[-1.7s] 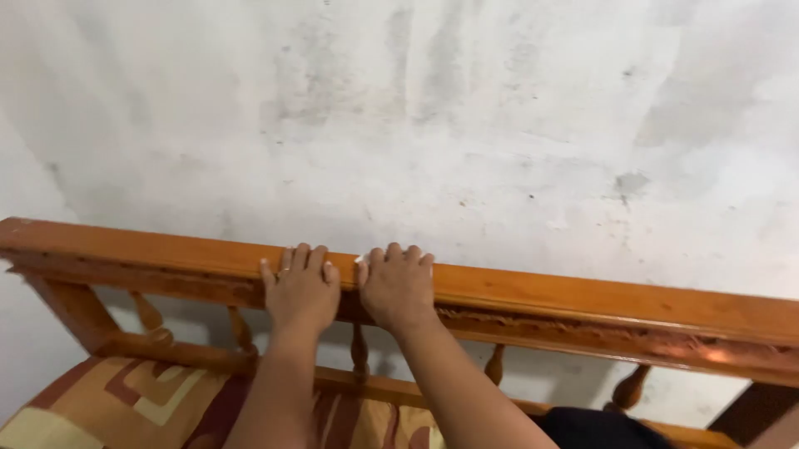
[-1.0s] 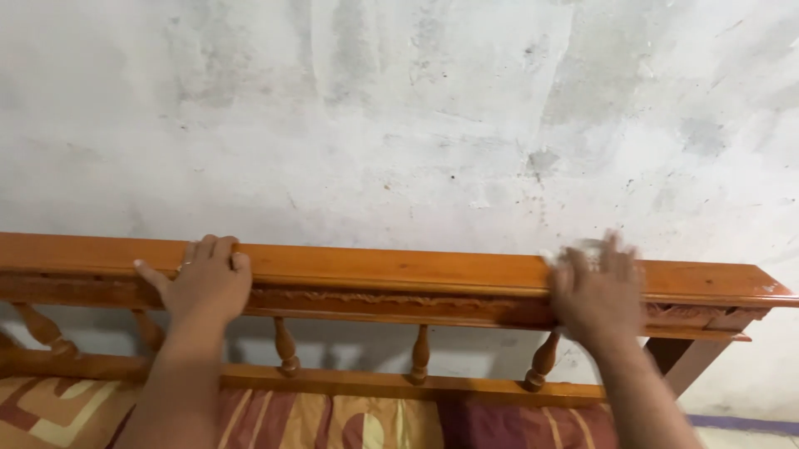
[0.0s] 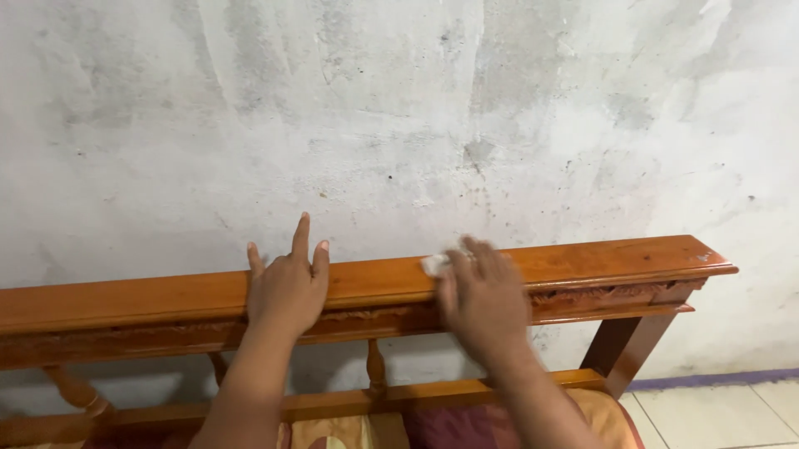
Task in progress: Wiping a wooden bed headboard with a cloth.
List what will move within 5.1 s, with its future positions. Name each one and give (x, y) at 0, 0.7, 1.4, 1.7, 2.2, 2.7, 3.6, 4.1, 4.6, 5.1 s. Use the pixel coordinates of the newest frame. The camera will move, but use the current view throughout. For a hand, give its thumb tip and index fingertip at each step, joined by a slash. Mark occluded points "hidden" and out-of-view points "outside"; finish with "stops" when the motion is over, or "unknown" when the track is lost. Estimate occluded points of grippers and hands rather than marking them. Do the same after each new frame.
white cleaning cloth: (439, 264) (666, 256) (697, 320) (598, 319) (594, 314) (498, 331) (383, 349) (662, 324) (425, 330) (390, 335)
left hand: (324, 244)/(303, 217) (320, 247)/(305, 222) (318, 253)/(308, 221) (317, 253)/(308, 222) stops
right hand: (443, 277)/(452, 251) (607, 255)/(643, 242) (639, 298)/(692, 287) (603, 324)/(627, 304) (577, 309)/(595, 306) (496, 332)/(508, 308) (385, 355)/(392, 331) (659, 313)/(672, 305) (411, 347)/(420, 327) (394, 354)/(391, 328)

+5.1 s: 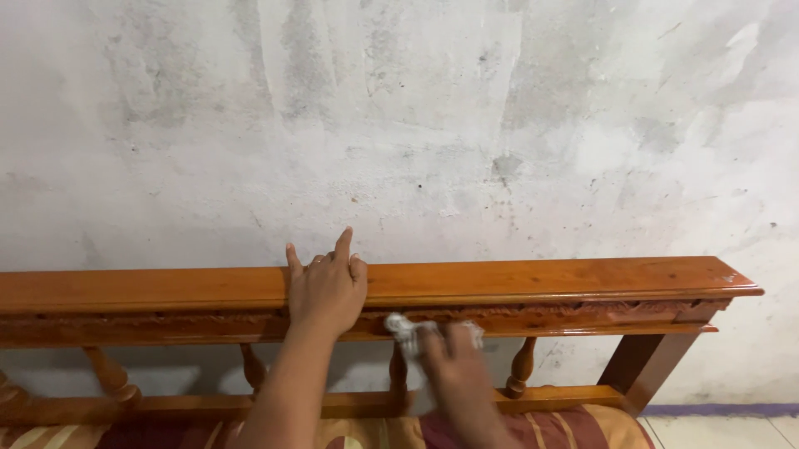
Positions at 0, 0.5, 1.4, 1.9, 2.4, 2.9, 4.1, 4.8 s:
white cleaning cloth: (418, 337) (659, 337) (351, 335) (306, 333) (253, 335) (115, 329) (109, 326) (243, 346)
left hand: (353, 258)/(344, 231) (353, 257)/(345, 231) (245, 253)/(217, 215) (61, 368)/(61, 333) (66, 434)/(82, 414) (78, 429)/(127, 392) (111, 416)/(161, 383) (117, 394)/(173, 351)
right hand: (421, 356)/(420, 330) (672, 336)/(675, 332) (325, 371)/(318, 332) (330, 364)/(310, 330) (263, 368)/(241, 332) (142, 383)/(117, 337) (147, 397)/(92, 331) (228, 346)/(238, 334)

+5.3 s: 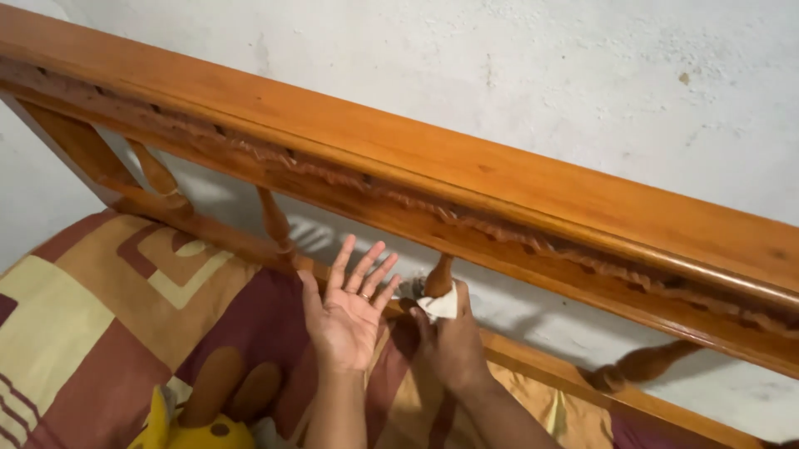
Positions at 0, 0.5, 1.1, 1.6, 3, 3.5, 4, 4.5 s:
white cleaning cloth: (436, 302) (443, 282) (454, 283) (434, 324) (739, 384) (666, 389) (639, 392) (537, 318)
left hand: (295, 277)/(351, 239) (289, 276)/(349, 239) (293, 271)/(352, 239) (290, 276)/(350, 240) (301, 284)/(363, 248) (297, 283)/(373, 247) (299, 284)/(370, 247) (278, 281)/(343, 240)
right hand: (418, 307)/(435, 288) (441, 283)/(443, 261) (432, 297)/(423, 289) (433, 331)/(446, 310) (672, 334)/(666, 348) (614, 352)/(639, 348) (599, 368)/(623, 368) (500, 309)/(529, 299)

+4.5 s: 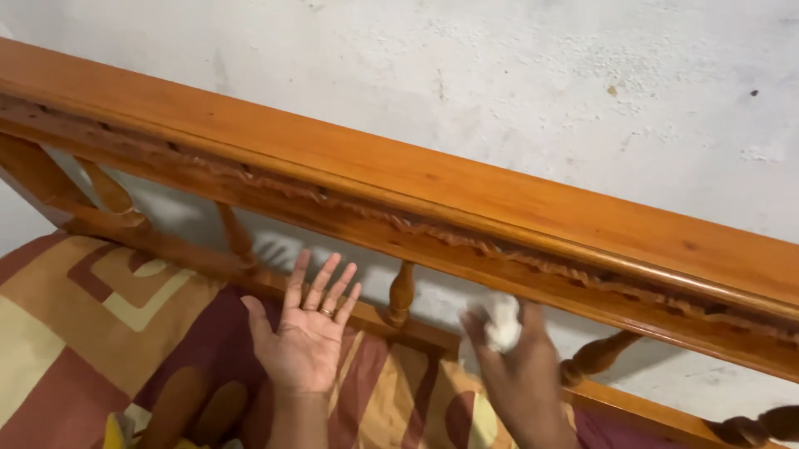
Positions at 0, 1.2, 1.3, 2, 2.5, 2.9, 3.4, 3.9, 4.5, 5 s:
white cleaning cloth: (499, 322) (444, 348) (451, 339) (300, 307) (293, 296) (291, 293) (222, 299) (205, 216) (245, 262) (227, 225)
left hand: (240, 296)/(308, 253) (209, 309)/(280, 252) (201, 309)/(274, 251) (38, 404)/(98, 306) (263, 293)/(259, 280) (289, 284)/(281, 280) (201, 299)/(188, 276) (221, 210)/(174, 201) (248, 268)/(230, 250) (230, 228)/(215, 206)
right hand: (464, 315)/(492, 303) (436, 354)/(426, 315) (444, 365)/(428, 330) (317, 319)/(304, 272) (318, 308)/(320, 285) (319, 319)/(313, 283) (205, 166)/(179, 127) (204, 182)/(171, 108) (198, 174)/(178, 112) (197, 180)/(175, 114)

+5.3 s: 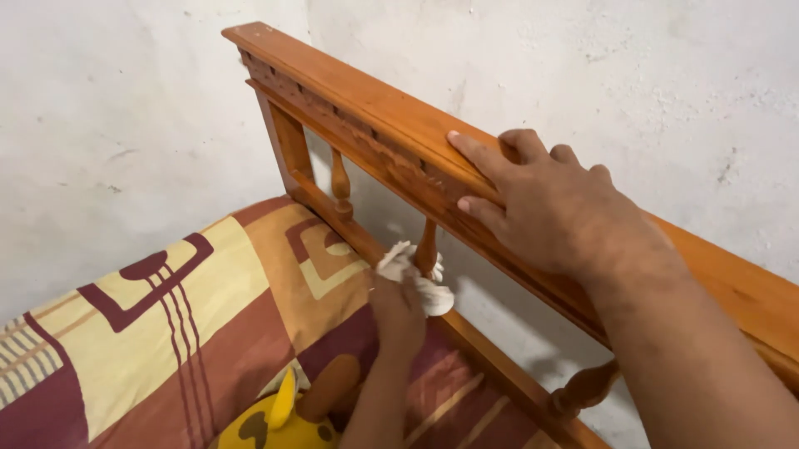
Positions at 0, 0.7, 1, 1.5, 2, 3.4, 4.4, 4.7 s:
white cleaning cloth: (413, 277) (341, 244) (368, 248) (427, 309) (491, 355) (364, 99) (350, 95) (448, 180)
left hand: (404, 274)/(402, 263) (372, 235)/(363, 223) (389, 254)/(378, 232) (443, 327)/(448, 328) (470, 370)/(468, 372) (374, 116)/(372, 94) (367, 81)/(366, 95) (531, 198)/(535, 183)
right hand: (461, 193)/(457, 135) (454, 198)/(457, 139) (457, 195)/(455, 136) (463, 191)/(457, 135) (455, 198)/(452, 139) (463, 182)/(478, 134) (503, 157)/(522, 78) (570, 119)/(612, 61)

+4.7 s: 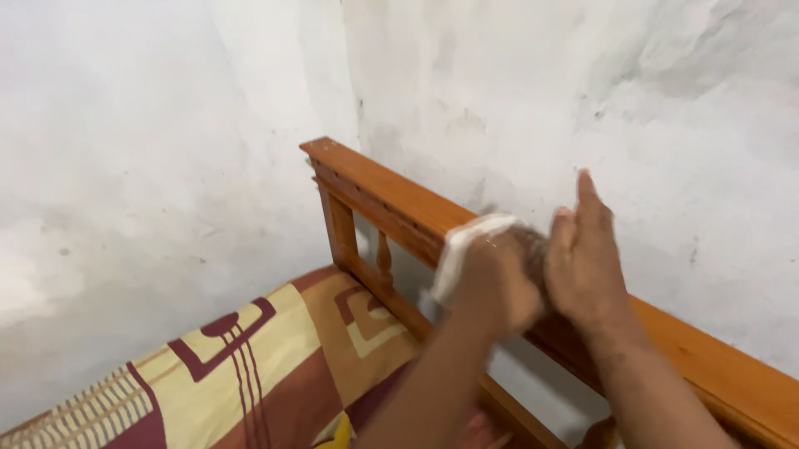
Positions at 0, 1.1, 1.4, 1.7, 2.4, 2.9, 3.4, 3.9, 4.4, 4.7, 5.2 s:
white cleaning cloth: (474, 249) (598, 317) (546, 253) (586, 300) (644, 327) (797, 401) outside outside outside outside outside
left hand: (535, 263)/(539, 251) (528, 238)/(516, 204) (496, 201)/(514, 184) (505, 195)/(526, 216) (531, 232)/(524, 233) (537, 237)/(532, 231) outside/(786, 332) outside outside outside outside
right hand: (554, 213)/(582, 171) (573, 334)/(616, 270) (493, 285)/(519, 229) (567, 317)/(595, 265) (602, 340)/(660, 298) outside/(795, 370) outside outside outside outside outside

